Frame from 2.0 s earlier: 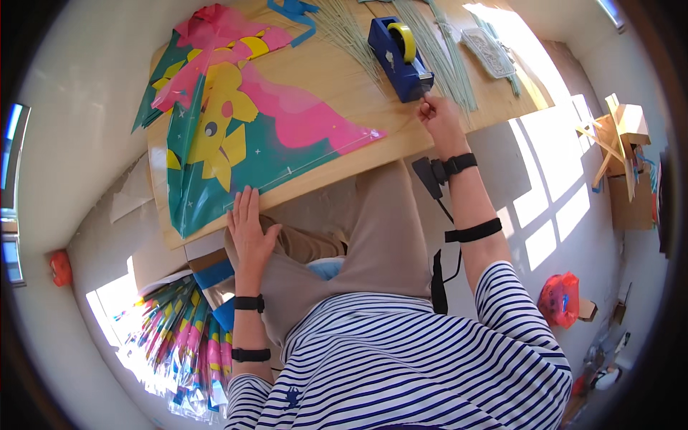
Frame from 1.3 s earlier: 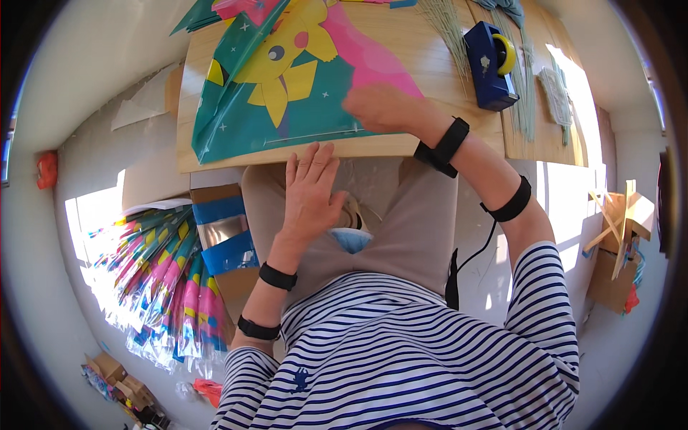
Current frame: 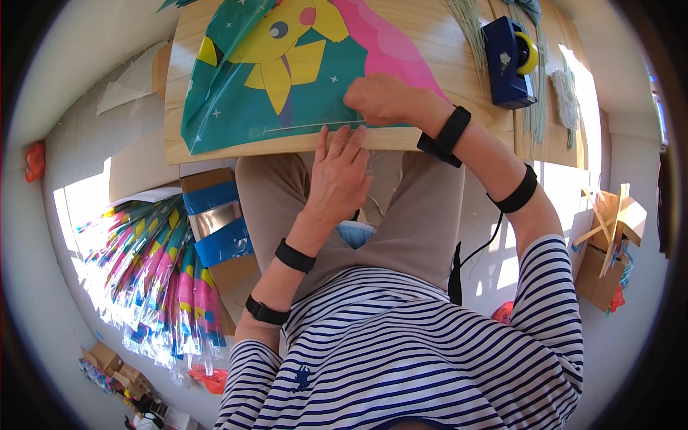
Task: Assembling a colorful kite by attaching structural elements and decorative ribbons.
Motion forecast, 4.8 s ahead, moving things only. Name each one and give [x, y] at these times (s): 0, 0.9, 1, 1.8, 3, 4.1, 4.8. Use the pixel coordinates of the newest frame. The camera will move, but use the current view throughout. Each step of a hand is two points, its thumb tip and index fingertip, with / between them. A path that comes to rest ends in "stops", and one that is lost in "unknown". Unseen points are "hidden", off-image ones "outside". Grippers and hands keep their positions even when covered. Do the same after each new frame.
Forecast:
piece of clear tape: hidden hidden hidden [525, 77] [517, 118] [512, 105] [381, 109]
left hand: [366, 176]/[363, 156] [369, 174]/[366, 149] [370, 174]/[366, 149] [365, 178]/[360, 159] [354, 179]/[352, 164] [354, 180]/[351, 164] [372, 193]/[367, 175]
right hand: [365, 107]/[363, 107] [365, 104]/[372, 98] [364, 109]/[371, 102] [515, 68]/[521, 74] [533, 117]/[526, 121] [511, 106]/[508, 111] [389, 112]/[394, 104]

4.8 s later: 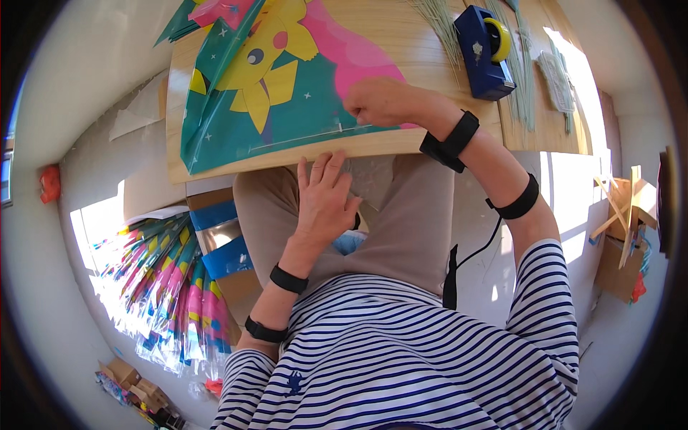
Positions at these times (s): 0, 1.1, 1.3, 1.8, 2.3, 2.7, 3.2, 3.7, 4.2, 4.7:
piece of clear tape: [356, 118] [342, 128] [342, 129] [343, 129] [343, 129] [342, 128] [342, 128] [342, 128] hidden hidden
left hand: [355, 200]/[347, 183] [368, 191]/[360, 174] [368, 190]/[360, 172] [367, 187]/[359, 170] [366, 184]/[357, 168] stops
right hand: [363, 120]/[367, 111] [353, 120]/[353, 117] [352, 119]/[348, 120] [350, 120]/[346, 121] [348, 117]/[347, 115] [345, 100]/[345, 92] [357, 126]/[364, 120] [355, 113]/[356, 110] [340, 114]/[345, 110] [348, 113]/[349, 113]

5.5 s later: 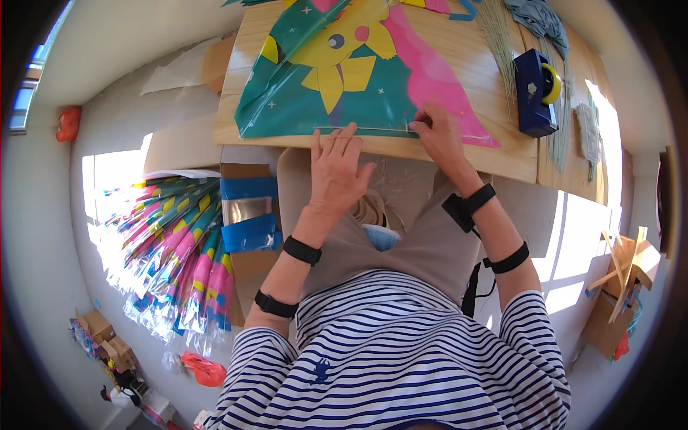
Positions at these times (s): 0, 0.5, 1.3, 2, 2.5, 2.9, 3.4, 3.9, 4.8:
green and pink Pikachu kite: [346, 77] [351, 81] [359, 79] [364, 74] [250, 12] [290, 19] [360, 67] [365, 100] [316, 89]
left hand: [369, 166]/[361, 141] [335, 168]/[315, 124] [341, 179]/[332, 132] [252, 165]/[232, 151] [185, 91]/[190, 70] [205, 63]/[196, 56] [230, 64]/[271, 67] [259, 17]/[295, 29] [170, 77]/[175, 71]
right hand: [414, 126]/[418, 118] [443, 159]/[472, 126] [441, 162]/[472, 128] [469, 157]/[470, 151] [556, 59]/[551, 65] [484, 86]/[486, 93] [495, 135]/[497, 140] [512, 165]/[515, 168] [496, 126]/[498, 128]

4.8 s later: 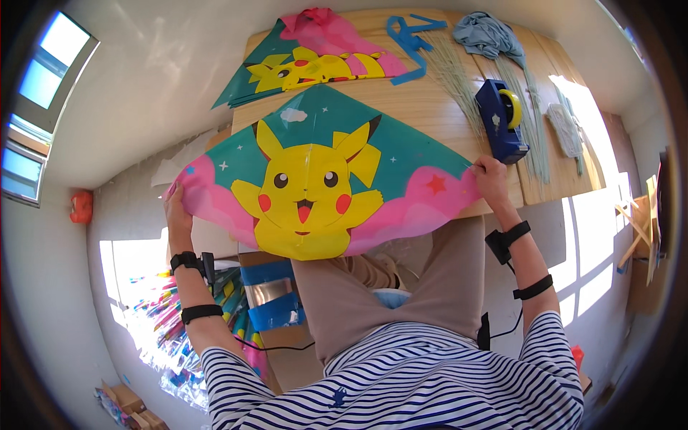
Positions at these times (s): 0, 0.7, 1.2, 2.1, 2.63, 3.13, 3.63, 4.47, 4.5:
green and pink Pikachu kite: [307, 181] [310, 181] [307, 181] [317, 181] [307, 170] [305, 169] [314, 183] [326, 184] [327, 183]
left hand: [180, 181]/[183, 174] [188, 194]/[195, 188] [192, 180]/[182, 171] [277, 191]/[267, 173] [276, 227]/[267, 220] [288, 258]/[276, 253] [299, 255]/[296, 257] [298, 269]/[296, 266] [302, 270]/[300, 266]
right hand: [473, 167]/[475, 168] [345, 224]/[331, 198] [370, 224]/[356, 201] [310, 129]/[300, 126] [311, 89]/[307, 85] [323, 71]/[316, 67] [284, 107]/[279, 81] [337, 162]/[329, 136] [338, 161]/[330, 135]

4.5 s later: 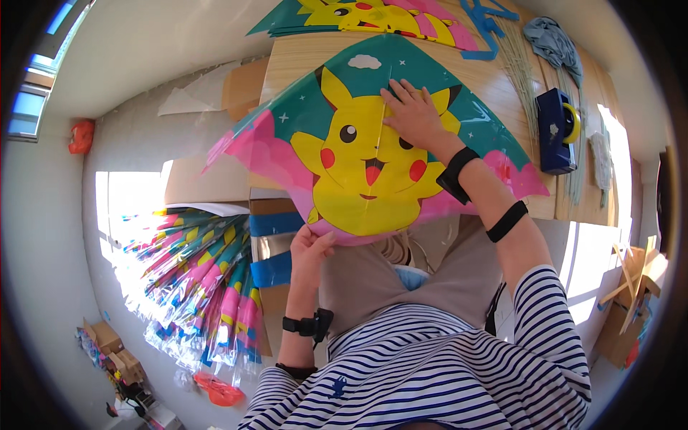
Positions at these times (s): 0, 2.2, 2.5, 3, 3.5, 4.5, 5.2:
green and pink Pikachu kite: [376, 142] [387, 129] stops
blue ribbon strip: hidden [526, 179] [509, 234] [565, 303] [539, 269] [529, 247] [518, 238]
left hand: [328, 233]/[326, 228] [458, 181]/[454, 156] [452, 170]/[443, 147] [388, 160]/[388, 123] [536, 254]/[534, 226] [519, 241]/[525, 240] [506, 210]/[516, 205]
right hand: [388, 120]/[385, 90] [455, 208]/[468, 204] [508, 241]/[506, 246] [591, 284]/[583, 293] [551, 262]/[544, 277] [533, 263]/[537, 255] [522, 243]/[518, 245]

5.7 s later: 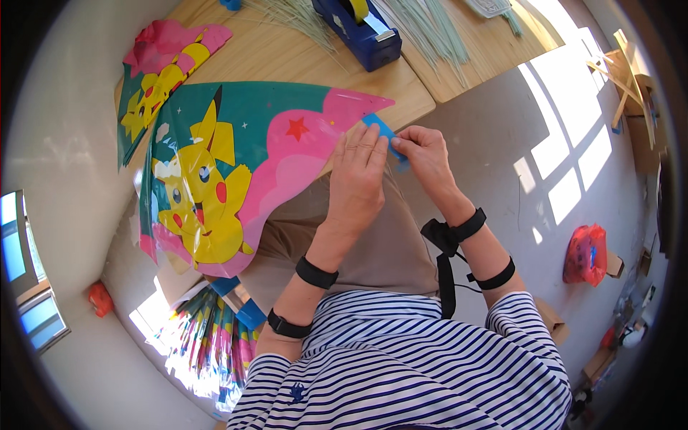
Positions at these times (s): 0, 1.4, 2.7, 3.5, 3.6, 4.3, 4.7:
green and pink Pikachu kite: [199, 178] [176, 190] [180, 182] stops
blue ribbon strip: [387, 135] [359, 168] [363, 172] [361, 169] [362, 169] [362, 168] hidden
left hand: [373, 166]/[383, 138] [346, 214]/[324, 174] [375, 203]/[354, 163] stops
right hand: [393, 140]/[395, 146] [367, 168]/[367, 174] [374, 125]/[377, 117] [387, 23]/[391, 29] [390, 22]/[393, 29] [416, 51]/[404, 58] [399, 47]/[397, 48]

